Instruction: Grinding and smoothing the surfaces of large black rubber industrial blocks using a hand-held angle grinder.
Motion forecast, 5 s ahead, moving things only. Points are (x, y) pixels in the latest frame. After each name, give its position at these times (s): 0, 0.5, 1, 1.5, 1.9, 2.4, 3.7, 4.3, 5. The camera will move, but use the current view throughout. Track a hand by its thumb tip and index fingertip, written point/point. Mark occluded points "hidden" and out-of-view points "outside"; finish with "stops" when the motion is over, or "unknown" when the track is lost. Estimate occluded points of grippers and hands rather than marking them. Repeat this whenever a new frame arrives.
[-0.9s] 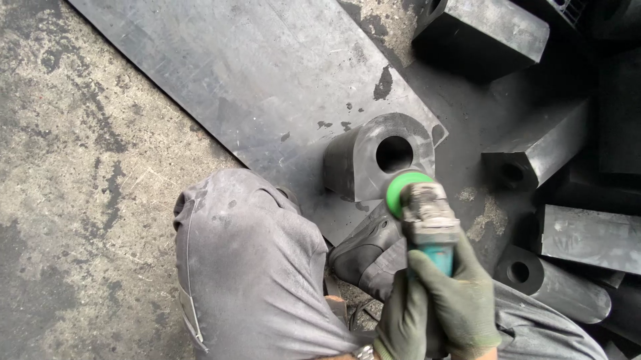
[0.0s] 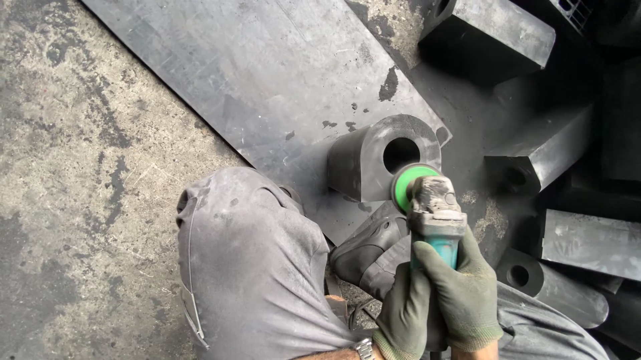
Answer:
teal angle grinder with green disc: (437, 238) (476, 250) (575, 324) (609, 292) (574, 281) (585, 291) (437, 276) (418, 264) (429, 269)
black D-shaped rubber block with hole: (383, 160) (383, 160) (383, 160) (383, 160) (385, 178) (383, 178) (374, 186) stops
right hand: (417, 245)/(437, 212) (469, 256)/(477, 232) (597, 322)/(595, 290) outside/(599, 269) (584, 283)/(568, 259) (585, 286)/(578, 261) (410, 274)/(436, 247) (398, 272)/(423, 232) (404, 273)/(434, 238)

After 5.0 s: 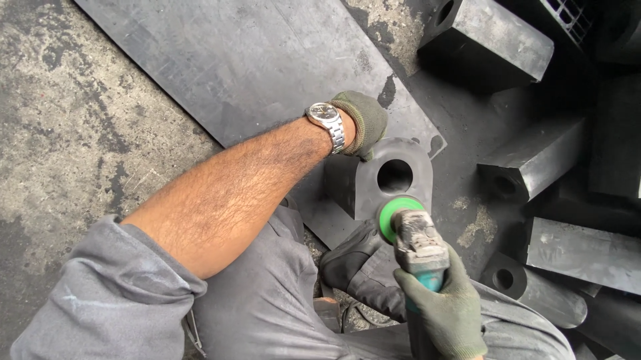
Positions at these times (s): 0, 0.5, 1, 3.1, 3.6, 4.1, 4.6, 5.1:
teal angle grinder with green disc: (422, 270) (416, 257) (409, 248) hidden hidden hidden (428, 240) (349, 181)
black D-shaped rubber block with hole: (378, 180) (382, 180) (383, 180) (366, 146) (356, 101) (316, 131) (325, 135) (357, 173)
left hand: (365, 159)/(361, 138) (368, 155)/(364, 138) (370, 146)/(368, 141) (380, 141)/(359, 139) (350, 97)/(342, 40) (263, 110)/(237, 77) (287, 121)/(253, 90) (314, 168)/(282, 129)
right hand: (396, 272)/(430, 240) (392, 260)/(422, 227) (386, 254)/(413, 221) unknown

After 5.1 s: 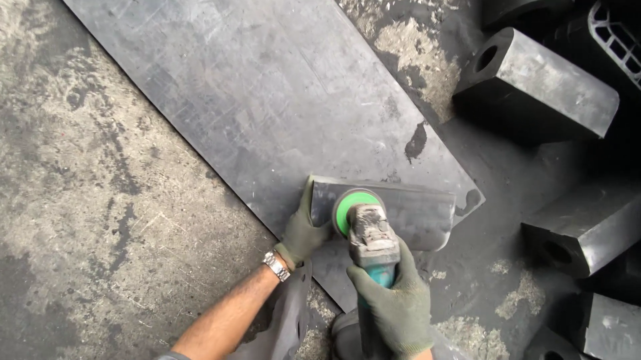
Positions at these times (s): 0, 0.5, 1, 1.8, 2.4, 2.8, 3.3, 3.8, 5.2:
teal angle grinder with green disc: (377, 262) (355, 257) (334, 256) (380, 250) (382, 246) (408, 248) (452, 249) (498, 261) (429, 264)
black D-shaped rubber block with hole: (384, 213) (389, 220) (390, 216) (383, 218) (382, 217) (384, 220) (381, 219) (378, 215) (322, 129)
left hand: (338, 223)/(306, 177) (345, 241)/(330, 197) (332, 235)/(328, 211) (339, 249)/(304, 187) (338, 247)/(304, 188) (340, 250)/(311, 191) (340, 248)/(315, 188) (341, 244)/(318, 189) (263, 139)/(269, 143)
right hand: (354, 269)/(386, 234) (332, 264)/(364, 224) (311, 268)/(343, 226) (355, 255)/(382, 224) (360, 251)/(383, 222) (393, 248)/(412, 230) (435, 244)/(449, 231) (494, 249)/(497, 242) (418, 262)/(426, 245)

